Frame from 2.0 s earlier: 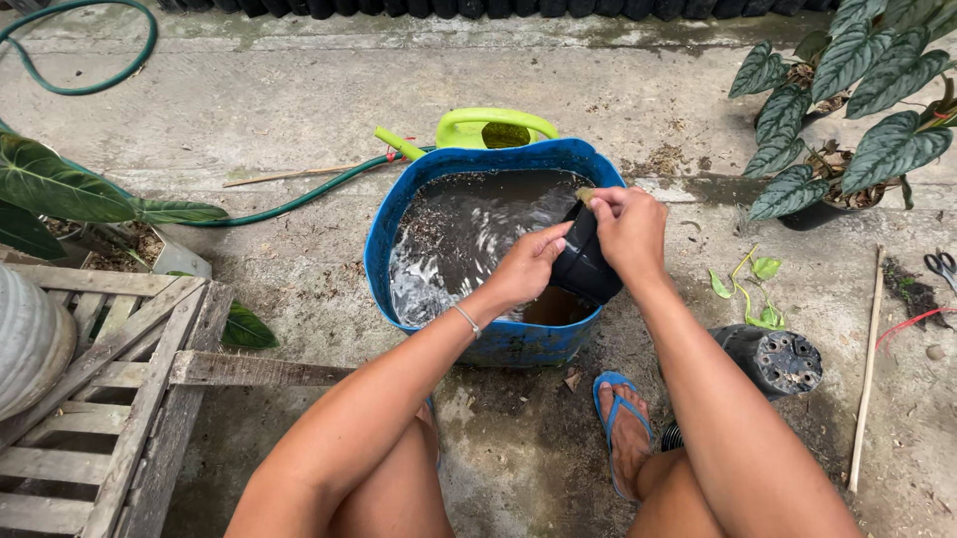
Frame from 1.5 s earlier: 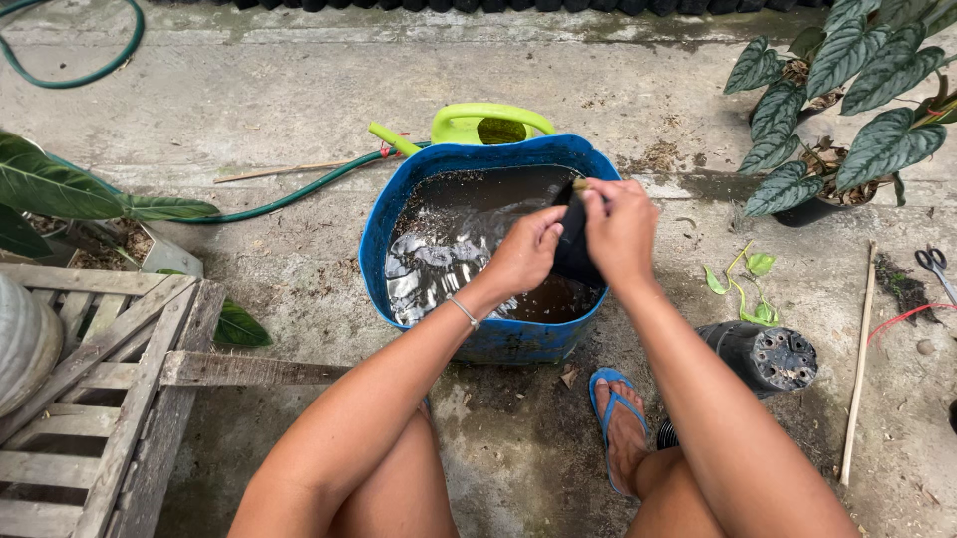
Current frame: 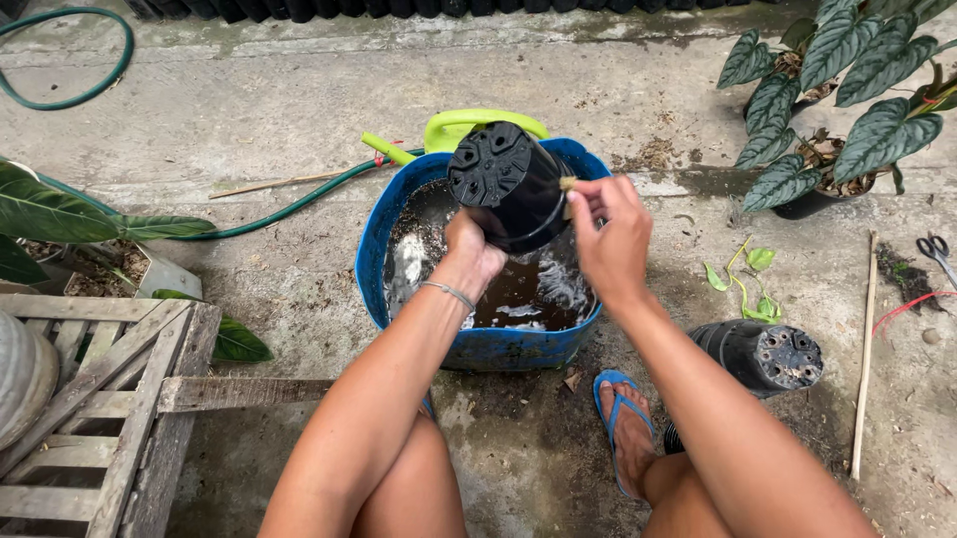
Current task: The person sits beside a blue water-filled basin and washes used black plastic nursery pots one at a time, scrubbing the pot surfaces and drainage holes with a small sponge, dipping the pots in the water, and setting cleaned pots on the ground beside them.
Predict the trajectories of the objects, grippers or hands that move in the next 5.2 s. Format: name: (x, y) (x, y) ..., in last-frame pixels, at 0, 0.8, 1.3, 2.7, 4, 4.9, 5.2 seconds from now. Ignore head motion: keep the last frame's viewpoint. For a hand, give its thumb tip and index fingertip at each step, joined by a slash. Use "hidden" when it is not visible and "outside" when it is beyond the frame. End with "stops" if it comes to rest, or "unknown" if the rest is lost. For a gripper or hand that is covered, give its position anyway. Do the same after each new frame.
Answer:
black plastic nursery pot: (510, 185) (513, 200) (546, 258) (576, 250) (570, 231) (536, 216) (574, 263)
small yellowish sponge: (568, 185) (576, 202) (568, 206) (595, 198) (600, 205) (542, 225) (589, 214)
left hand: (488, 201)/(483, 201) (449, 183)/(476, 192) (520, 201)/(517, 217) (564, 238)/(567, 226) (560, 237)/(561, 226) (513, 210)/(512, 209) (584, 260)/(561, 244)
right hand: (573, 194)/(574, 189) (581, 200)/(583, 201) (573, 206)/(575, 202) (602, 198)/(606, 198) (609, 201)/(607, 197) (553, 231)/(551, 222) (598, 218)/(592, 206)

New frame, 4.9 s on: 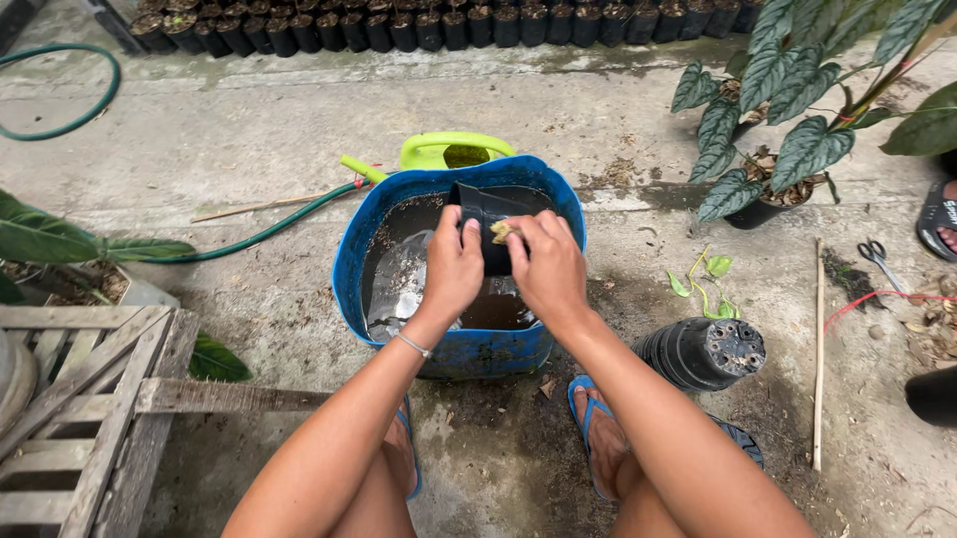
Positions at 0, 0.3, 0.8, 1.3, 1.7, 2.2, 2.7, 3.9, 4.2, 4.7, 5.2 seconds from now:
black plastic nursery pot: (496, 224) (531, 265) (518, 263) (493, 215) (526, 211) (505, 220) (480, 195) (513, 262) (520, 270) (481, 297) (476, 315)
small yellowish sponge: (501, 232) (547, 223) (538, 228) (518, 225) (498, 222) (497, 228) (521, 221) (547, 223) (521, 227) (541, 262) (541, 280)
left hand: (474, 219)/(474, 219) (539, 261)/(519, 248) (514, 251)/(504, 245) (437, 197)/(456, 197) (470, 207)/(487, 219) (457, 210)/(471, 224) (426, 198)/(449, 190) (497, 216)/(497, 232) (519, 244)/(509, 239) (454, 257)/(443, 275) (466, 281)/(472, 278)
right hand: (511, 237)/(509, 228) (555, 226)/(549, 216) (544, 229)/(542, 227) (543, 228)/(539, 228) (506, 231)/(510, 225) (506, 237)/(510, 232) (526, 229)/(532, 228) (549, 218)/(546, 216) (533, 231)/(533, 229) (548, 260)/(552, 257) (551, 281)/(555, 275)

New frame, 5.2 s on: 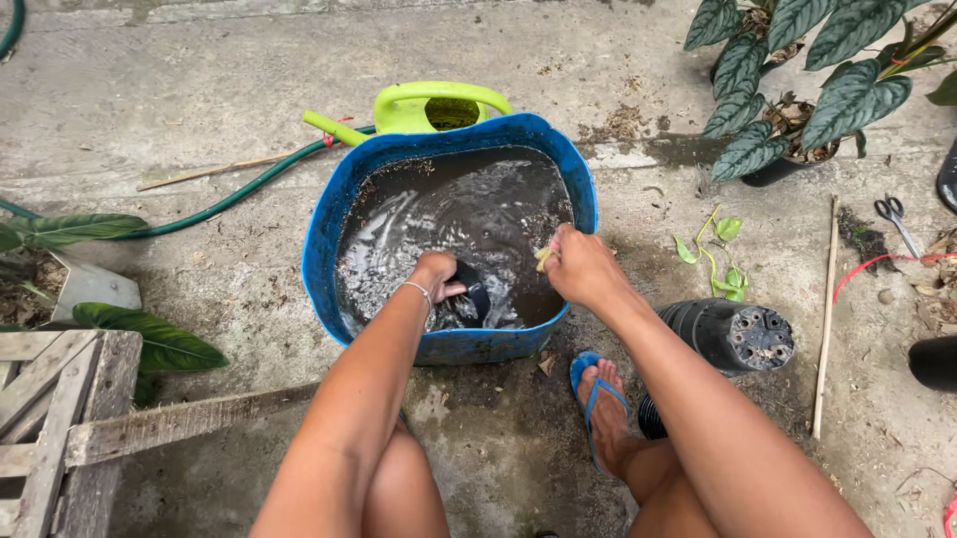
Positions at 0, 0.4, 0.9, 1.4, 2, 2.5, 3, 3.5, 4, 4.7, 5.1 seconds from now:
black plastic nursery pot: (468, 290) (493, 229) (521, 186) (511, 181) (463, 187) (511, 206) (490, 202) (492, 199) (499, 192) (501, 192) (507, 185)
small yellowish sponge: (543, 259) (538, 265) hidden hidden (567, 188) (549, 184) (530, 179) hidden hidden (541, 186) (536, 189)
left hand: (456, 253)/(462, 249) (451, 229)/(464, 224) (446, 215)/(471, 243) (432, 175)/(464, 205) (388, 152)/(447, 145) (445, 163)/(485, 165) (423, 160)/(465, 163) (427, 161)/(468, 169) (436, 162)/(477, 164) (420, 148)/(486, 145) (433, 145)/(485, 141)
right hand: (554, 259)/(558, 251) (529, 268)/(537, 253) (557, 216)/(575, 206) (555, 203)/(562, 193) (563, 195)/(566, 164) (553, 184)/(552, 179) (544, 197)/(537, 187) (512, 244)/(500, 237) (514, 243)/(505, 237) (556, 196)/(556, 182) (545, 202)/(540, 194)

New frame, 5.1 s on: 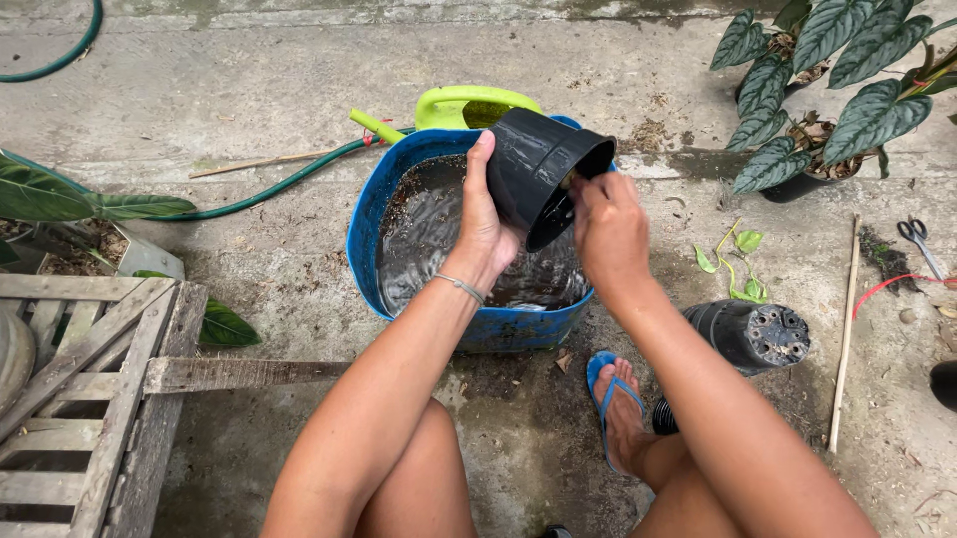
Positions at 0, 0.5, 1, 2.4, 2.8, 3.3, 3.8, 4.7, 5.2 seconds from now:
black plastic nursery pot: (544, 175) (522, 177) (514, 169) (526, 176) (540, 173) (531, 157) (534, 174) (526, 164) (516, 158)
small yellowish sponge: (570, 181) (549, 183) (510, 222) (518, 219) (542, 200) (578, 170) (587, 162) (532, 201) (557, 177)
left hand: (482, 134)/(526, 135) (456, 139)/(503, 134) (443, 136)/(490, 127) (465, 143)/(511, 142) (479, 147)/(515, 144) (455, 129)/(529, 125) (471, 135)/(526, 130) (457, 141)/(508, 136) (449, 138)/(503, 121)
right hand: (578, 194)/(574, 186) (561, 201)/(548, 186) (528, 227)/(524, 220) (533, 229)/(524, 216) (546, 225)/(537, 218) (590, 174)/(588, 163) (597, 179)/(596, 165) (545, 211)/(535, 201) (565, 189)/(559, 181)

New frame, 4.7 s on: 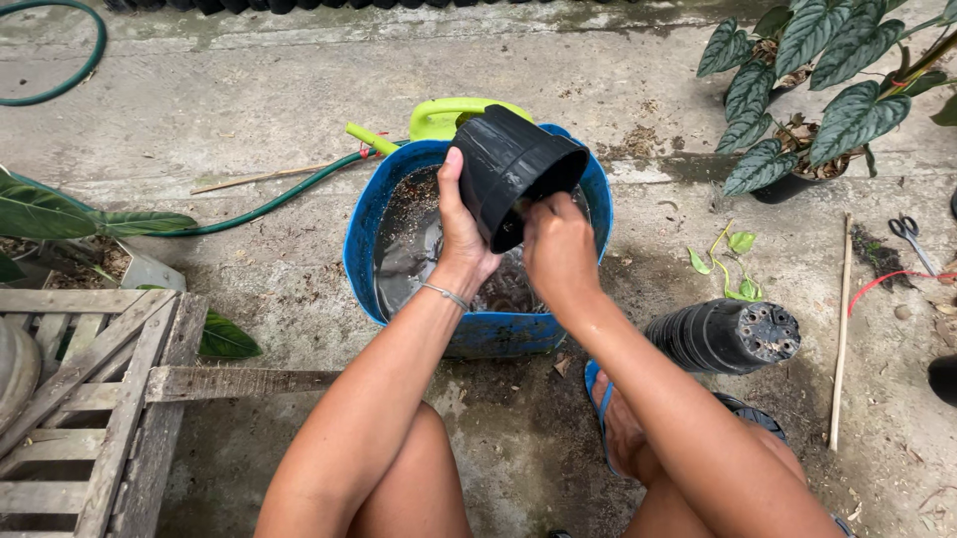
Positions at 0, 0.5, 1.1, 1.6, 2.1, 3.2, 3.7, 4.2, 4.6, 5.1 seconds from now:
black plastic nursery pot: (514, 172) (504, 166) (500, 171) (469, 215) (494, 262) (458, 190) (471, 178) (498, 174) (531, 184) (524, 192)
small yellowish sponge: (522, 208) (545, 183) (506, 230) hidden hidden hidden (524, 186) (486, 234) hidden hidden
left hand: (446, 151)/(497, 145) (439, 148)/(491, 131) (444, 160)/(477, 149) (459, 189)/(427, 200) (517, 242)/(454, 227) (397, 165)/(450, 173) (404, 149)/(462, 143) (452, 153)/(490, 151) (497, 166)/(518, 171) (491, 166)/(521, 174)
right hand: (535, 217)/(525, 207) (553, 195)/(547, 187) (515, 222)/(507, 220) (541, 269)/(540, 262) (546, 281)/(549, 273) (549, 209)/(540, 204) (534, 197)/(529, 178) (500, 219)/(491, 214) (539, 218)/(530, 197) (550, 198)/(541, 180)

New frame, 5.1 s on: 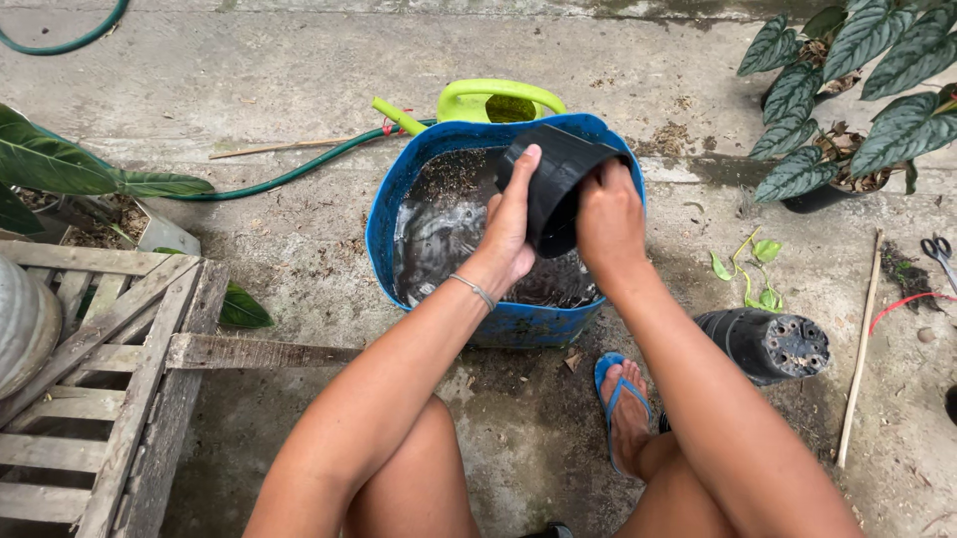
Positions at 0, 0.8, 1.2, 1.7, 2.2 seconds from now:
black plastic nursery pot: (559, 182) (575, 177) (593, 187) (534, 168) (552, 175)
small yellowish sponge: hidden hidden hidden (538, 186) (532, 211)
left hand: (528, 152)/(557, 163) (515, 153)/(561, 157) (518, 162)/(566, 170) (477, 144)/(537, 144) (493, 126)/(545, 125)
right hand: (585, 191)/(577, 171) (543, 211)/(537, 205) (542, 195)/(538, 189) (554, 195)/(553, 187) (550, 213)/(544, 209)

